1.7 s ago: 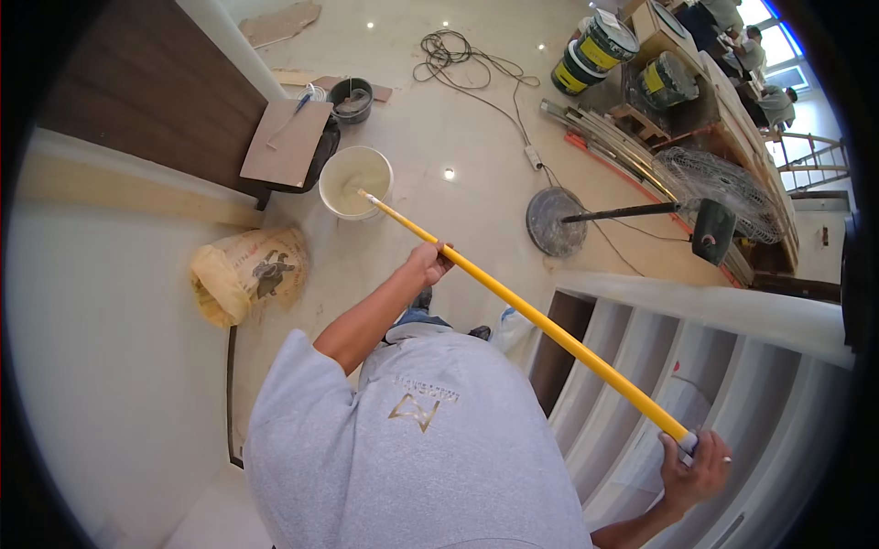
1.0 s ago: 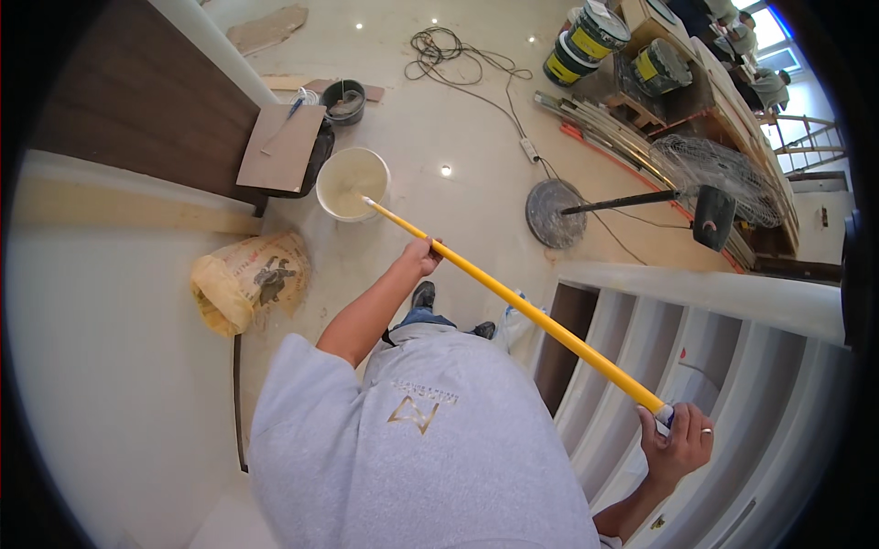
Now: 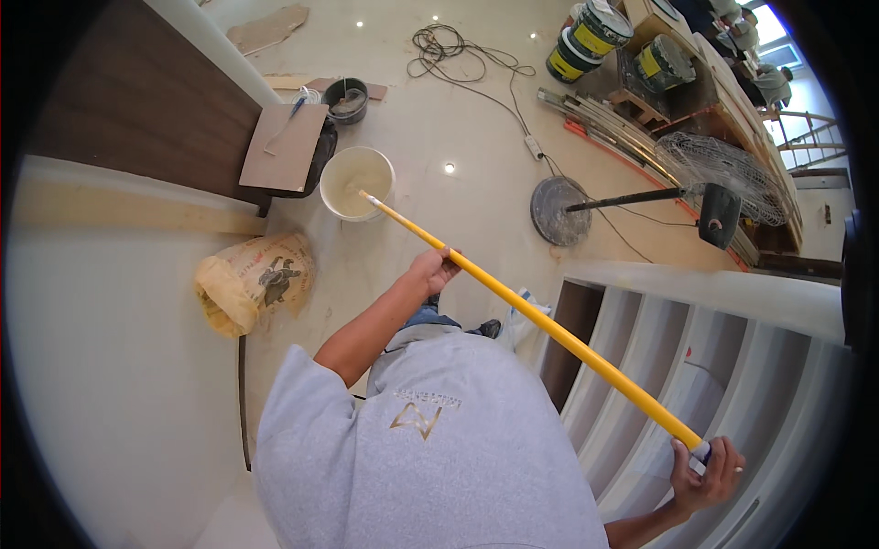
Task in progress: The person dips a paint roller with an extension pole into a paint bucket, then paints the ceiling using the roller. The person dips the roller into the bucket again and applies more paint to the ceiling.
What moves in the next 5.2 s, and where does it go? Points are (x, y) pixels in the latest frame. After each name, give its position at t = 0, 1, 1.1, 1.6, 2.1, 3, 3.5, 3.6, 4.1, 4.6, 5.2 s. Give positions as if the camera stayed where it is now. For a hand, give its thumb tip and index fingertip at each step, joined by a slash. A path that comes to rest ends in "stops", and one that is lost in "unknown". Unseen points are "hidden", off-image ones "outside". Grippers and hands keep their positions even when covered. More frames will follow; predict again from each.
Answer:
paint roller on yellow extension pole: (483, 277) (469, 278) (482, 286) (474, 304) (500, 404) (461, 437) (415, 370) (404, 365) (336, 369) hidden hidden
left hand: (445, 243)/(454, 246) (432, 244)/(440, 246) (445, 251)/(454, 254) (434, 262)/(443, 263) (465, 339)/(475, 337) (464, 385)/(468, 389) (460, 402)/(458, 403) (458, 415)/(454, 415) (461, 479)/(450, 461) outside unknown
right hand: (682, 438)/(715, 438) (659, 421)/(696, 417) (672, 445)/(707, 444) (638, 465)/(671, 465) (614, 538)/(633, 547) outside (526, 514)/(539, 512) (524, 505)/(536, 500) (491, 476)/(497, 465) (481, 432)/(480, 427) (466, 515)/(461, 506)

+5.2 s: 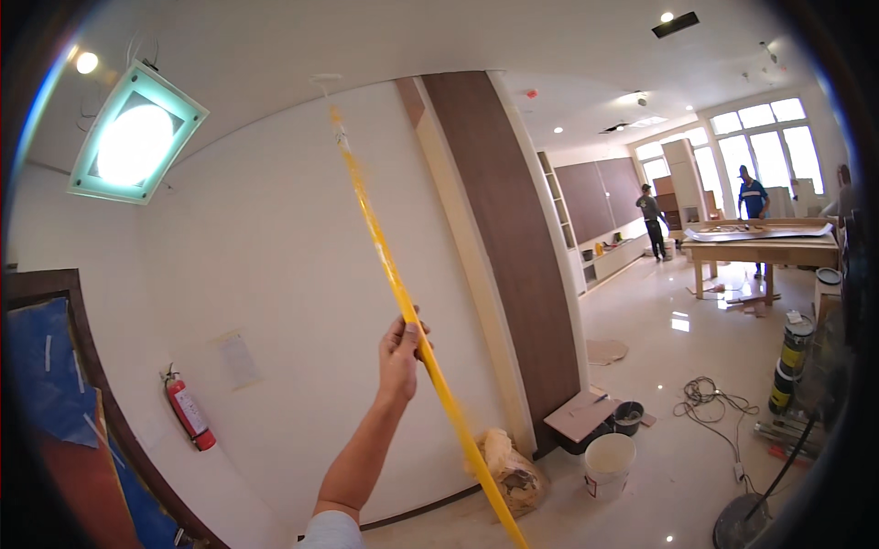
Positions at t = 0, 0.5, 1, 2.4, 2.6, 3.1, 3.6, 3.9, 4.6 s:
paint roller on yellow extension pole: (407, 307) (326, 294) (302, 306) (302, 298) (298, 296) (300, 285) (327, 293) (308, 306) (310, 309)
left hand: (412, 318)/(418, 307) (319, 283)/(330, 273) (305, 313)/(314, 301) (308, 283)/(311, 269) (315, 324)/(314, 298) (332, 427)/(312, 360) (346, 485)/(316, 389) (342, 416)/(325, 349) (330, 338)/(337, 329)
right hand: outside outside (417, 532)/(429, 535) (387, 479)/(403, 491) (419, 526)/(431, 535) outside outside outside (400, 494)/(415, 504)

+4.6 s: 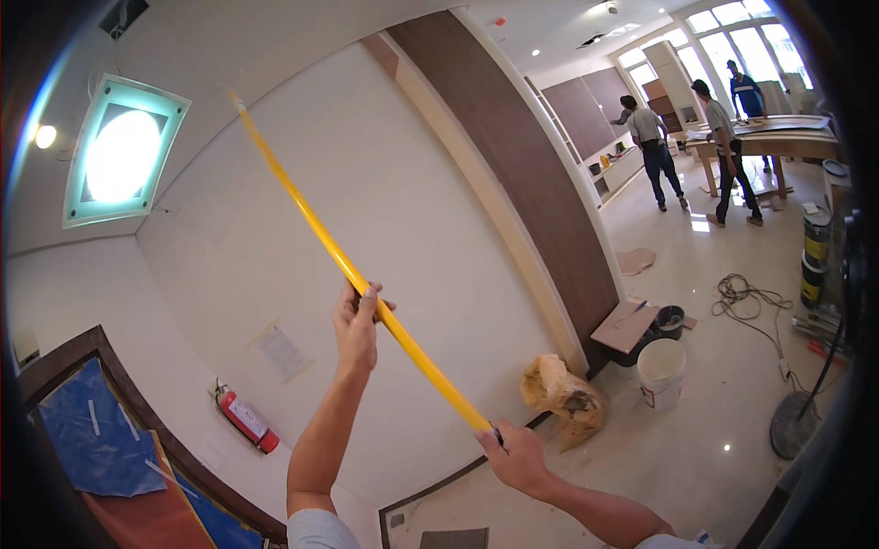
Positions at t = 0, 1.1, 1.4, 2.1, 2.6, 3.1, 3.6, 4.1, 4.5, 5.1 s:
paint roller on yellow extension pole: (342, 261) (329, 265) (315, 270) (335, 263) (368, 236) (399, 240) (388, 233) (369, 226) (370, 217) (387, 215)
left hand: (369, 286)/(373, 275) (374, 312)/(375, 298) (412, 396)/(394, 355) (483, 475)/(443, 403) (529, 458)/(497, 391) (493, 337)/(486, 303) (410, 250)/(418, 248) (372, 222)/(379, 222) (388, 229)/(395, 229) (504, 346)/(491, 308)
right hand: (477, 430)/(494, 438) (474, 442)/(487, 448) (518, 499)/(522, 500) (572, 522)/(571, 524) (601, 515)/(601, 517) (604, 471)/(609, 475) (528, 385)/(540, 396) (464, 325)/(478, 342) (491, 341)/(504, 356) (603, 459)/(602, 468)

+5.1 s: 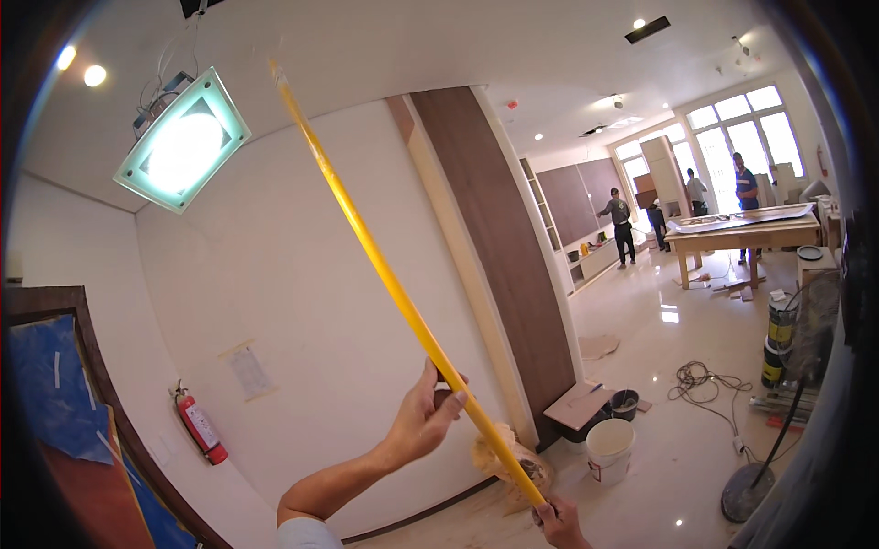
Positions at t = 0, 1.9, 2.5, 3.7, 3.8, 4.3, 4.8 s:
paint roller on yellow extension pole: (387, 277) (609, 478) (605, 508) (621, 445) (619, 442) stops
left hand: (463, 390)/(456, 362) (599, 529)/(602, 526) (617, 530)/(614, 534) (623, 459)/(627, 462) stops

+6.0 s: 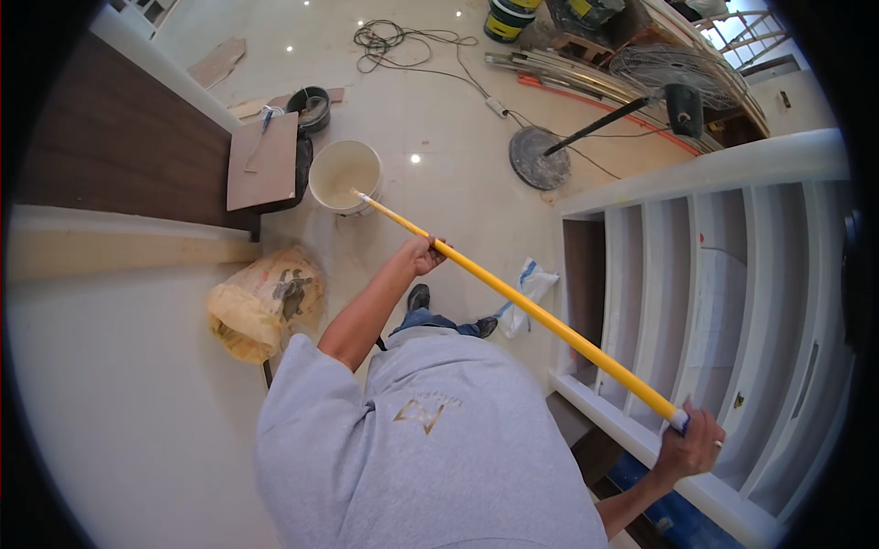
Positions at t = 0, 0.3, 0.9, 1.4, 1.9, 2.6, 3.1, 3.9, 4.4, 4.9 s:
paint roller on yellow extension pole: (474, 269) (460, 264) (491, 292) (538, 362) (519, 357) (477, 258) (548, 123) hidden hidden hidden
left hand: (430, 230)/(441, 236) (419, 227)/(430, 232) (452, 249)/(460, 256) (528, 335)/(534, 343) (517, 343)/(523, 350) (566, 359)/(558, 350) (653, 391)/(644, 373) unknown
right hand: (692, 401)/(695, 409) (683, 395)/(686, 401) (706, 452)/(707, 462) (710, 495)/(705, 506) (639, 471)/(640, 476) (597, 405)/(602, 404) (574, 362)/(574, 354) (596, 437)/(594, 424) (635, 490)/(620, 480) (588, 530)/(585, 516)

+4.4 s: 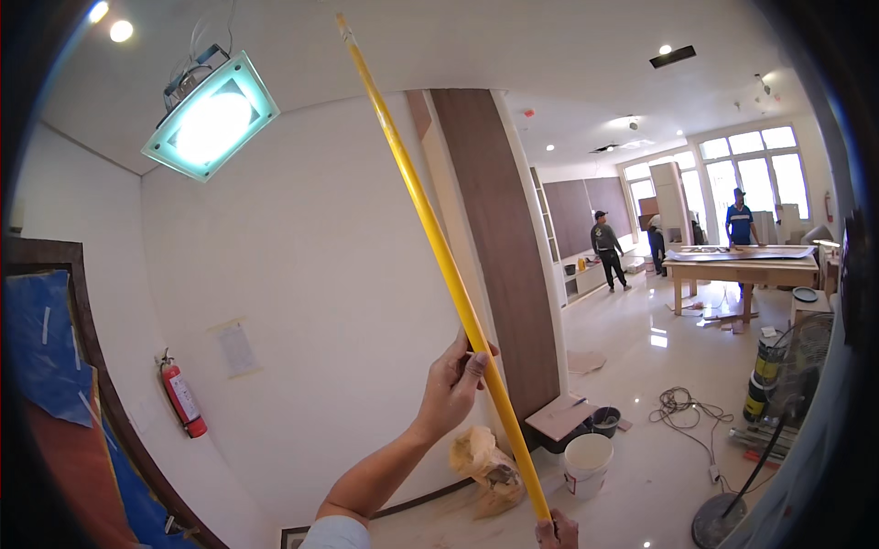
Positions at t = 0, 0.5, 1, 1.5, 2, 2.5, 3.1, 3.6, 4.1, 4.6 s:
paint roller on yellow extension pole: (450, 274) (423, 273) (403, 264) (393, 254) (413, 268) (449, 254) (518, 254) (484, 265) (436, 274) (404, 271)
left hand: (484, 348)/(483, 321) (436, 295)/(446, 298) (398, 250)/(405, 255) (386, 234)/(392, 238) (423, 270)/(425, 273) (514, 356)/(500, 331) (606, 464)/(563, 339) (555, 439)/(520, 334) (478, 322)/(466, 302) (407, 259)/(407, 257)
right hand: (544, 519)/(543, 521) (506, 469)/(514, 475) (462, 394)/(469, 403) (443, 360)/(452, 372) (494, 428)/(497, 433) (561, 512)/(558, 515) outside (587, 547)/outside (545, 498)/(549, 499) (477, 418)/(485, 418)

